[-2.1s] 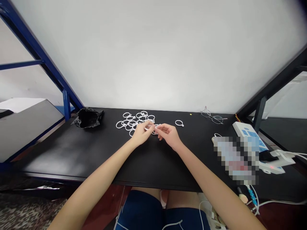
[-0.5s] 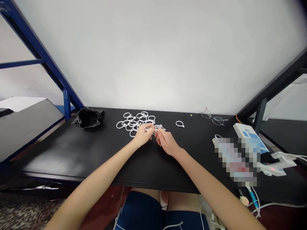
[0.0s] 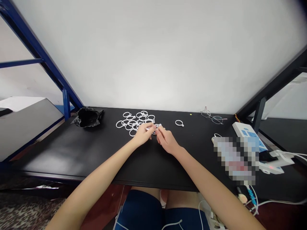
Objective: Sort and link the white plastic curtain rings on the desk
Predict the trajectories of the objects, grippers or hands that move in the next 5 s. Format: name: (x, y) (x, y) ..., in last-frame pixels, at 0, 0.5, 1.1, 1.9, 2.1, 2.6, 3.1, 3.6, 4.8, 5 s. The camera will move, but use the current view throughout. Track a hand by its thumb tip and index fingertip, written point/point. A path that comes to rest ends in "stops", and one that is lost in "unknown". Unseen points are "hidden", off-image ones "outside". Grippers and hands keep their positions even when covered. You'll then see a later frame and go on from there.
white plastic curtain ring: (151, 128) (165, 120) (174, 122) stops
left hand: (156, 127)/(155, 133) (156, 124)/(157, 125) (154, 127)/(154, 127) (154, 132)/(155, 133) (154, 131)/(154, 133) (153, 131)/(155, 132) (154, 129)/(155, 130) (156, 129)/(156, 129) (160, 136)/(160, 130) (160, 136)/(160, 130)
right hand: (157, 131)/(159, 138) (169, 121)/(168, 127) (178, 124)/(177, 127) (169, 124)/(169, 128) (167, 125)/(167, 129) (166, 126)/(166, 130) (160, 128)/(160, 128) stops

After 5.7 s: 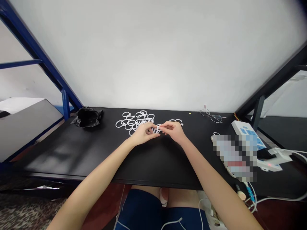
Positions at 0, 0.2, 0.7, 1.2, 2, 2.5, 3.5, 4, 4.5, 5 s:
white plastic curtain ring: (155, 129) (156, 129) (156, 127) (158, 126) (178, 120) stops
left hand: (159, 135)/(158, 130) (159, 135)/(158, 130) (159, 134)/(159, 128) (159, 134)/(158, 123) (150, 134)/(150, 131) (150, 132)/(151, 134) (158, 134)/(156, 132) (158, 134)/(158, 127) (160, 137)/(158, 131) (157, 128)/(151, 135)
right hand: (159, 128)/(159, 128) (159, 128)/(159, 128) (159, 127)/(160, 126) (163, 123)/(164, 123) (181, 120)/(182, 121) (179, 118)/(180, 120) (158, 129)/(159, 128) (157, 130)/(158, 128) stops

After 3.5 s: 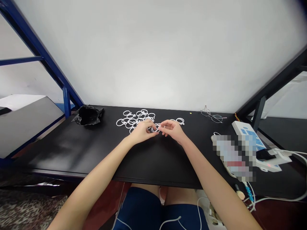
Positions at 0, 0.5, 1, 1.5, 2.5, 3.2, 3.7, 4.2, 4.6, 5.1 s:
white plastic curtain ring: (154, 128) (155, 128) (154, 129) (151, 129) (152, 128) (152, 131) (152, 130) (173, 115) (175, 121) (173, 121)
left hand: (159, 133)/(157, 131) (159, 133)/(159, 126) (161, 136)/(159, 131) (158, 128)/(152, 134) (153, 126)/(151, 134) (152, 127)/(150, 135) (152, 127)/(150, 135) (155, 127)/(155, 124) (155, 132)/(157, 132) (155, 133)/(156, 134)
right hand: (159, 128)/(160, 127) (158, 129)/(159, 128) (158, 129)/(159, 130) (159, 130)/(157, 128) (157, 129)/(156, 128) (157, 132)/(156, 129) (157, 131)/(156, 130) (175, 116)/(177, 117) (178, 120)/(178, 120) (171, 121)/(171, 119)

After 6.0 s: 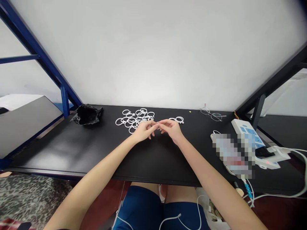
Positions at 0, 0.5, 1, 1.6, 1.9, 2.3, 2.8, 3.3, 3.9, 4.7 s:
white plastic curtain ring: (155, 126) (155, 125) (154, 125) (154, 125) (154, 125) (154, 125) (154, 125) (155, 125) (171, 119) (169, 121)
left hand: (159, 125)/(159, 128) (157, 125)/(156, 130) (157, 126)/(156, 130) (157, 127)/(157, 129) (157, 126)/(157, 129) (157, 126)/(157, 129) (157, 126)/(156, 130) (159, 126)/(158, 126) (158, 133)/(162, 127) (155, 132)/(159, 131)
right hand: (158, 125)/(158, 123) (158, 125)/(157, 124) (158, 126)/(157, 124) (158, 126)/(157, 124) (159, 126)/(158, 124) (159, 125)/(158, 124) (158, 126)/(157, 124) (157, 126)/(158, 124) (175, 121)/(175, 120) (173, 120)/(172, 121)

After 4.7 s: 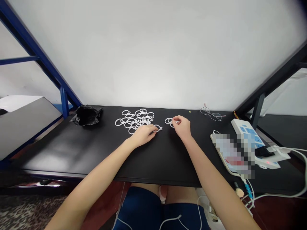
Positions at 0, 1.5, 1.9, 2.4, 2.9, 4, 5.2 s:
white plastic curtain ring: (157, 128) (153, 126) (151, 125) (150, 126) (150, 125) (156, 123) (178, 117)
left hand: (155, 132)/(158, 131) (156, 123)/(155, 131) (153, 123)/(153, 129) (153, 125)/(151, 130) (153, 125)/(150, 130) (159, 128)/(158, 125) (158, 127)/(157, 129)
right hand: (173, 120)/(172, 121) (155, 126)/(155, 126) (155, 127)/(155, 126) (155, 127)/(154, 128) (154, 128)/(153, 129) (162, 121)/(163, 121) (179, 119)/(181, 119)

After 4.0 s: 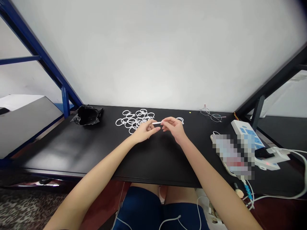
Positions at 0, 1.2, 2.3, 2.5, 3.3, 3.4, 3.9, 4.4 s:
white plastic curtain ring: (157, 123) (179, 118) (178, 120) (178, 121) (178, 121) (178, 120) hidden hidden
white plastic curtain ring: hidden hidden hidden hidden (142, 123) (142, 121) (146, 123) (151, 128)
left hand: (159, 128)/(159, 125) (158, 128)/(157, 130) (141, 116)/(142, 117) (142, 121)/(142, 120) (142, 123)/(143, 122) (142, 122)/(144, 121) (150, 123)/(150, 123) (155, 125)/(154, 125)
right hand: (163, 122)/(164, 122) (180, 120)/(181, 120) (180, 120)/(180, 119) (179, 119)/(179, 119) (178, 119)/(177, 119) (178, 119)/(177, 119) (155, 134)/(154, 126) (154, 133)/(154, 131)

